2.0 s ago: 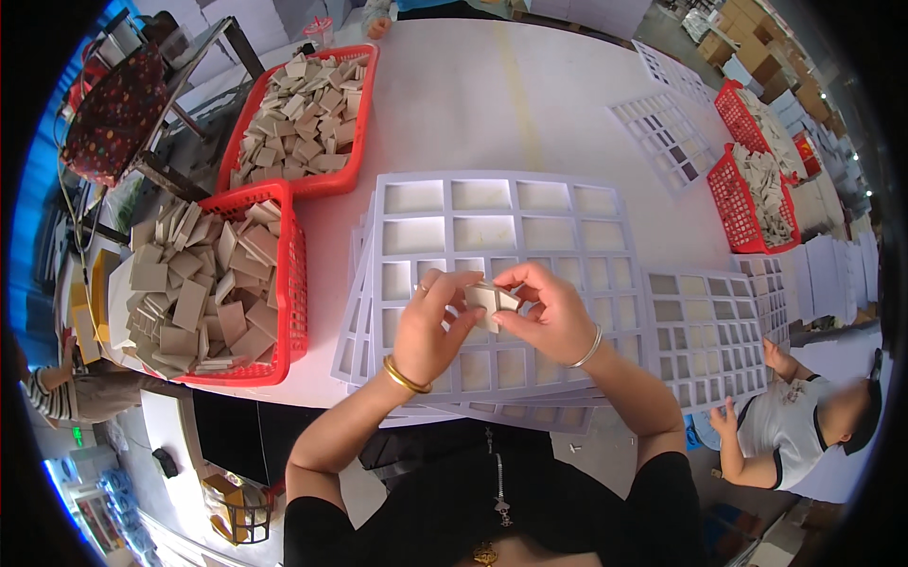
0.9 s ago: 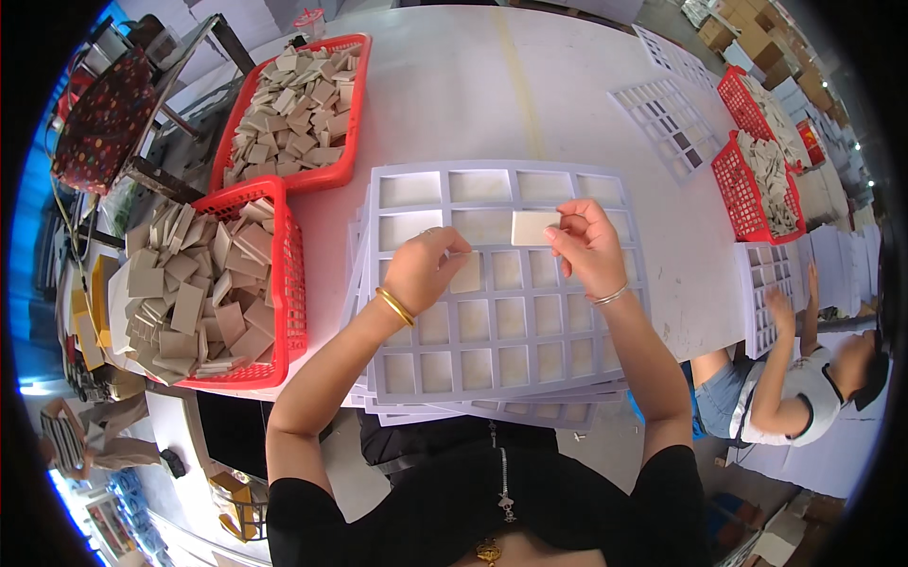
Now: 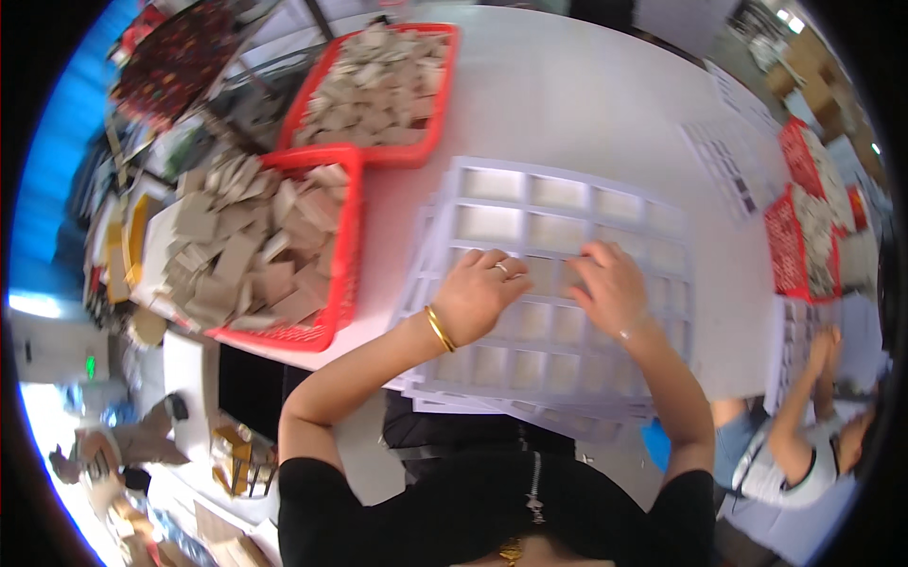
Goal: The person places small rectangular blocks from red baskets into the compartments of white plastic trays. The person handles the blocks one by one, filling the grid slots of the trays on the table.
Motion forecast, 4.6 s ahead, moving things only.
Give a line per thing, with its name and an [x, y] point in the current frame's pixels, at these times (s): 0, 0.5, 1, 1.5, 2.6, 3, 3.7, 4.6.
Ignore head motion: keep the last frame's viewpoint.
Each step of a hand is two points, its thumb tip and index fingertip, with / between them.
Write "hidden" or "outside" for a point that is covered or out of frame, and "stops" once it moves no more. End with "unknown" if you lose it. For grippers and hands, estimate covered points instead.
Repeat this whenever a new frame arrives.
large beige block: hidden hidden hidden [350, 189] [558, 236] stops
large beige block: hidden hidden hidden [366, 172] [640, 179] [560, 193] [554, 199] hidden
left hand: [501, 290]/[526, 281] [240, 242]/[236, 236] [314, 213]/[331, 187] [341, 192]/[342, 166] [535, 220]/[541, 213] [525, 237]/[537, 241] [402, 144]/[408, 127] [561, 204]/[552, 193]
right hand: [579, 286]/[575, 270] [581, 287]/[574, 279] [583, 293]/[577, 283] [543, 250]/[538, 201] [652, 187]/[656, 175] [580, 190]/[577, 183] [571, 215]/[566, 217] [575, 229]/[578, 190]

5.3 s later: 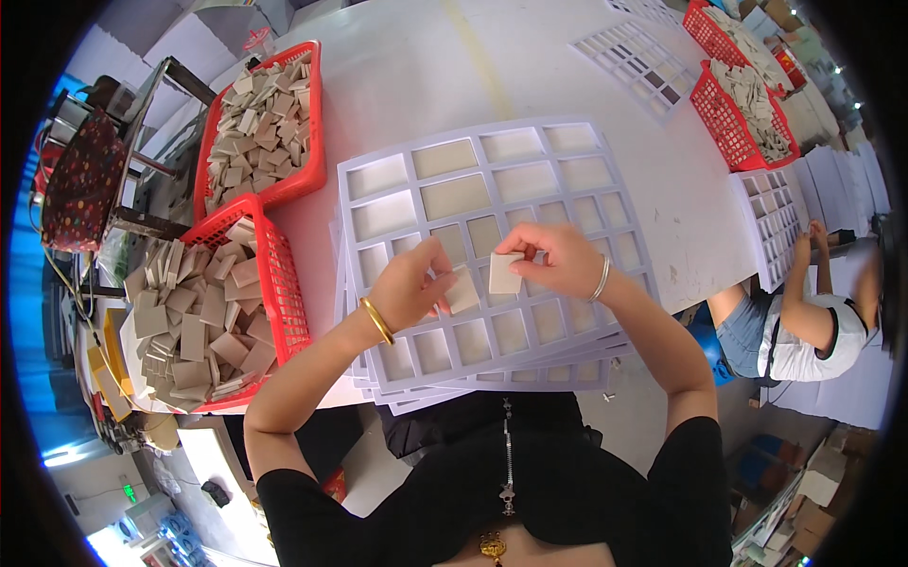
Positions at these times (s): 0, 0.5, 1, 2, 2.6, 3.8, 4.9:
white plastic grid tray: [485, 241] [485, 241] [485, 241] [644, 187] [689, 222] [772, 224] [772, 224]
small beige block: [450, 244] [450, 244] [450, 244] [619, 188] hidden hidden hidden
small beige block: [484, 235] [484, 235] [484, 235] [653, 186] hidden hidden hidden
large beige block: [455, 196] [455, 196] [455, 196] [621, 139] hidden hidden hidden
large beige block: [444, 157] [444, 157] [444, 157] [607, 93] hidden hidden hidden
small beige block: [460, 289] [463, 291] [462, 292] [631, 240] hidden hidden hidden
small beige block: [505, 274] [496, 285] [499, 283] [663, 235] hidden hidden hidden
large beige block: hidden hidden hidden hidden hidden [383, 212] [473, 199]
large beige block: hidden hidden hidden hidden hidden [399, 197] [509, 134]
left hand: [451, 279]/[443, 275] [440, 313]/[464, 303] [349, 311]/[340, 277] [531, 321]/[525, 264] [290, 237]/[290, 221] [401, 250]/[373, 208] [466, 220]/[469, 194]
right hand: [518, 265]/[505, 249] [507, 276]/[498, 267] [600, 230]/[603, 195] [777, 244]/[765, 235] [764, 188]/[771, 172] [434, 213]/[415, 162] [530, 128]/[535, 125]

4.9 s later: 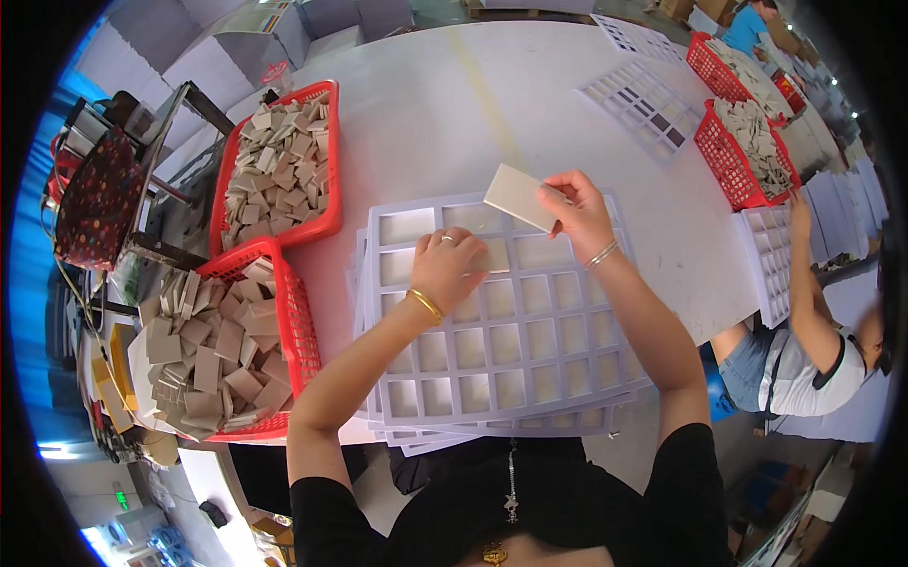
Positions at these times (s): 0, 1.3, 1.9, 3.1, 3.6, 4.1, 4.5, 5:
large beige block: [522, 197] [463, 221] stops
small beige block: hidden hidden hidden [479, 267] [494, 300] [487, 313] stops
small beige block: hidden hidden hidden [465, 269] [465, 311] [466, 302] [463, 292] [458, 307]
small beige block: hidden hidden hidden [456, 268] [455, 302] [456, 293] [454, 291] [435, 289]
small beige block: hidden hidden hidden [432, 257] [437, 284] [434, 280] [422, 289] [408, 297]
small beige block: hidden hidden hidden hidden [422, 275] [419, 274] [409, 287] [393, 295]
left hand: [478, 274]/[481, 250] [300, 192]/[295, 183] [333, 192]/[327, 181] [443, 266]/[446, 246] [446, 295]/[444, 275] [443, 286]/[441, 269] [432, 292]/[429, 281] [415, 294]/[403, 270]
right hand: [541, 189]/[546, 184] [486, 232]/[489, 236] [488, 245]/[488, 240] [478, 271]/[472, 236] [508, 285]/[506, 276] [489, 291]/[488, 267] [475, 299]/[472, 274] [476, 280]/[464, 277]

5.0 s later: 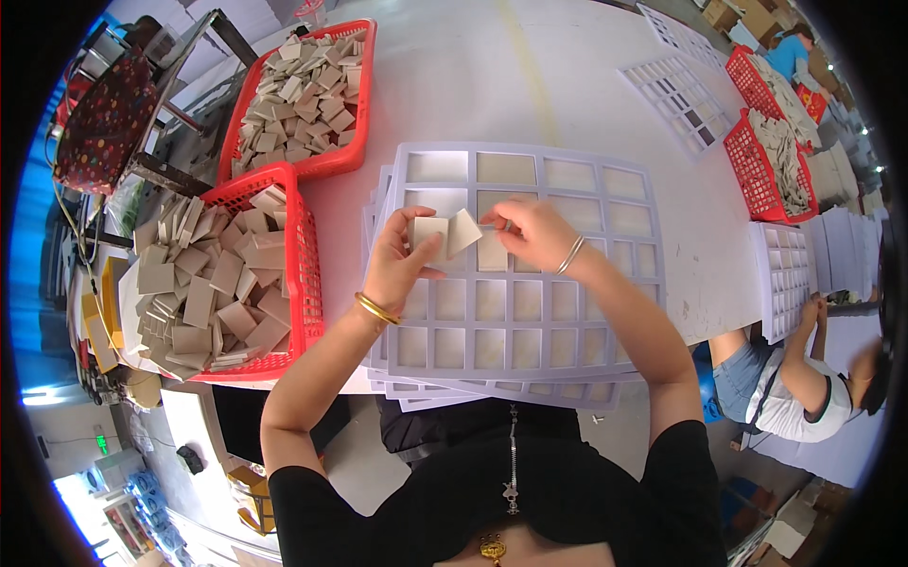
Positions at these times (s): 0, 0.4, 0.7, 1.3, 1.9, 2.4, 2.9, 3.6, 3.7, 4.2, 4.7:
white plastic grid tray: [524, 258] [524, 258] [524, 258] [524, 258] [524, 258] [524, 258] [524, 258] [521, 259] [528, 259] [649, 275] [713, 268]
large beige block: [497, 201] [497, 201] [497, 201] [497, 201] [497, 201] [497, 201] [497, 201] [518, 207] [528, 207] [660, 210] [702, 239]
large beige block: [505, 169] [505, 169] [505, 169] [505, 169] [505, 169] [505, 169] [505, 169] [515, 167] [523, 166] [647, 176] [698, 213]
small beige block: [526, 262] [526, 262] [526, 262] [526, 262] [526, 262] [526, 262] [526, 262] [548, 253] [559, 254] [673, 249] hidden
small beige block: [492, 251] [493, 254] [493, 254] [493, 254] [493, 254] [493, 254] [493, 254] [511, 252] [522, 252] [655, 246] hidden
small beige block: [463, 232] [479, 240] [499, 261] [528, 299] [526, 307] [526, 307] [525, 305] [523, 302] [531, 304] [664, 288] hidden
small beige block: [431, 238] [444, 251] [466, 256] [447, 269] [433, 260] [491, 273] [488, 301] [483, 302] [492, 306] [631, 291] hidden
small beige block: [416, 234] [422, 246] [446, 251] [427, 264] [428, 264] [422, 255] hidden hidden hidden hidden [546, 330]
left hand: [440, 235]/[429, 211] [455, 244]/[442, 229] [481, 250]/[464, 235] [447, 260]/[440, 243] [450, 255]/[443, 249] [400, 228]/[409, 224] [351, 293]/[358, 283] [384, 308]/[367, 310] [382, 315]/[368, 312] [587, 309]/[578, 255] [562, 324]/[550, 283]
right hand: [504, 231]/[491, 227] [501, 243]/[490, 221] [504, 278]/[494, 248] [537, 297]/[543, 287] [510, 278]/[496, 262] [501, 280]/[502, 263] [498, 298]/[497, 288] [670, 331]/[664, 334] [678, 342]/[664, 340] [723, 329]/[714, 311] [708, 283]/[709, 268]

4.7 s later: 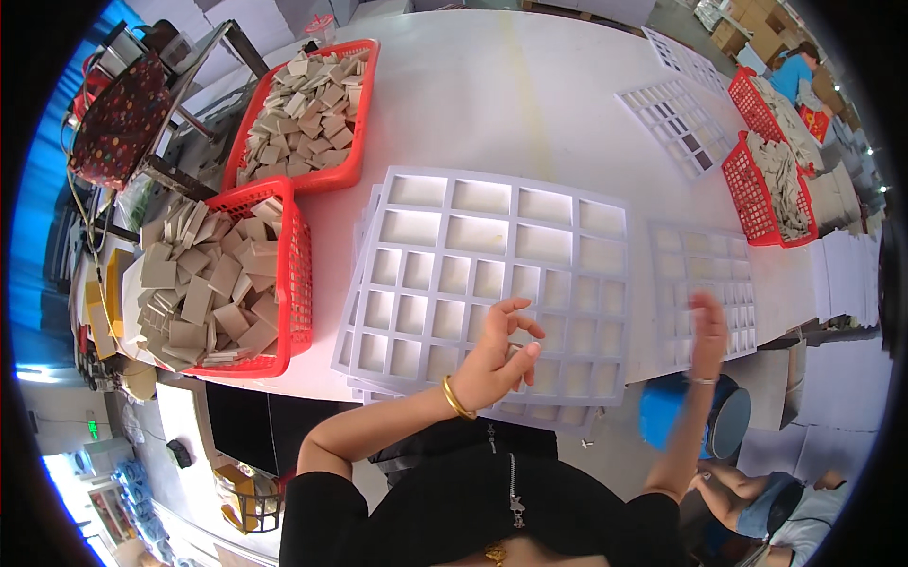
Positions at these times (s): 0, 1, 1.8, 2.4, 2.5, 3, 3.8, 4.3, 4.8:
small beige block: [516, 350] [463, 274] [459, 276] stops
large beige block: hidden hidden hidden [428, 228] [458, 222] [500, 213] [479, 231] stops
large beige block: hidden hidden hidden [446, 215] [483, 211] [522, 194] [540, 175] [494, 193] [476, 198]
left hand: [533, 344]/[525, 305] [246, 250]/[241, 236] [260, 281]/[260, 262] [449, 267]/[423, 232] [474, 267]/[452, 227] [505, 235]/[500, 185] [453, 249]/[469, 217] [446, 261]/[449, 239] [438, 245]/[448, 234]
right hand: [694, 310]/[696, 295] [477, 261]/[477, 258] [483, 282]/[458, 270] [446, 251]/[452, 197] [479, 241]/[485, 189] [524, 226]/[530, 190] [557, 185]/[558, 169] [513, 190]/[507, 179] [501, 198]/[491, 190]

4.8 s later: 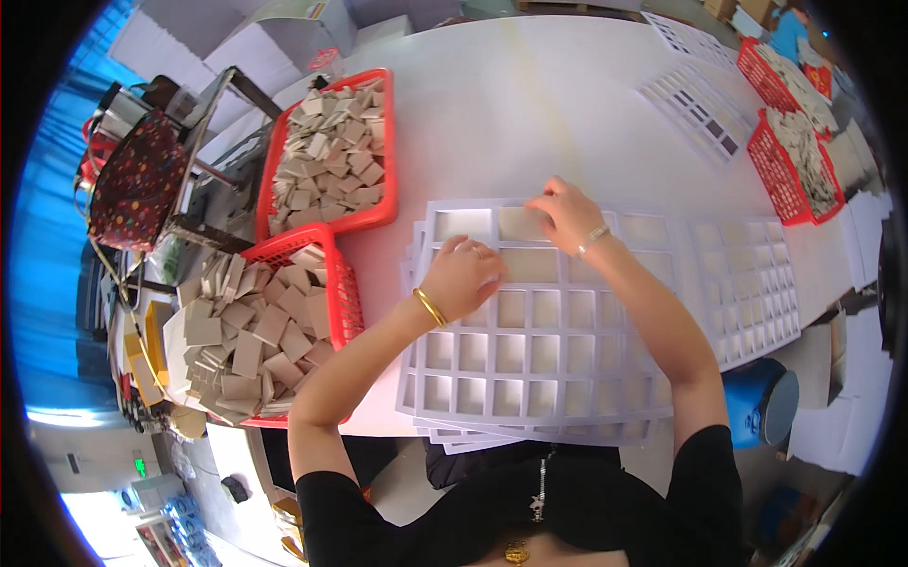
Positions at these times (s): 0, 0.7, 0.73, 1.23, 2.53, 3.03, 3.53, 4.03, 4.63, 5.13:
small beige block: hidden hidden hidden hidden [496, 267] [523, 301] [548, 346] [543, 352] stops
small beige block: hidden hidden hidden hidden [469, 263] [495, 294] [493, 337] [504, 352] stops
small beige block: hidden hidden hidden hidden [484, 302] [502, 335] [464, 365] [468, 365] hidden hidden
left hand: [489, 277]/[497, 265] [379, 213]/[376, 188] [381, 213]/[380, 188] [350, 171]/[340, 165] [485, 251]/[482, 251] [507, 289]/[505, 285] [489, 338]/[480, 329] [496, 346]/[500, 328] [497, 347]/[504, 336] [484, 367]/[497, 360]
right hand: [545, 220]/[533, 212] [546, 240]/[526, 240] [547, 239]/[527, 239] [544, 238]/[523, 238] [555, 302]/[554, 290] [535, 306]/[532, 287] [559, 342]/[555, 331] [552, 341]/[550, 335] [662, 327]/[663, 322] [702, 339]/[704, 336]

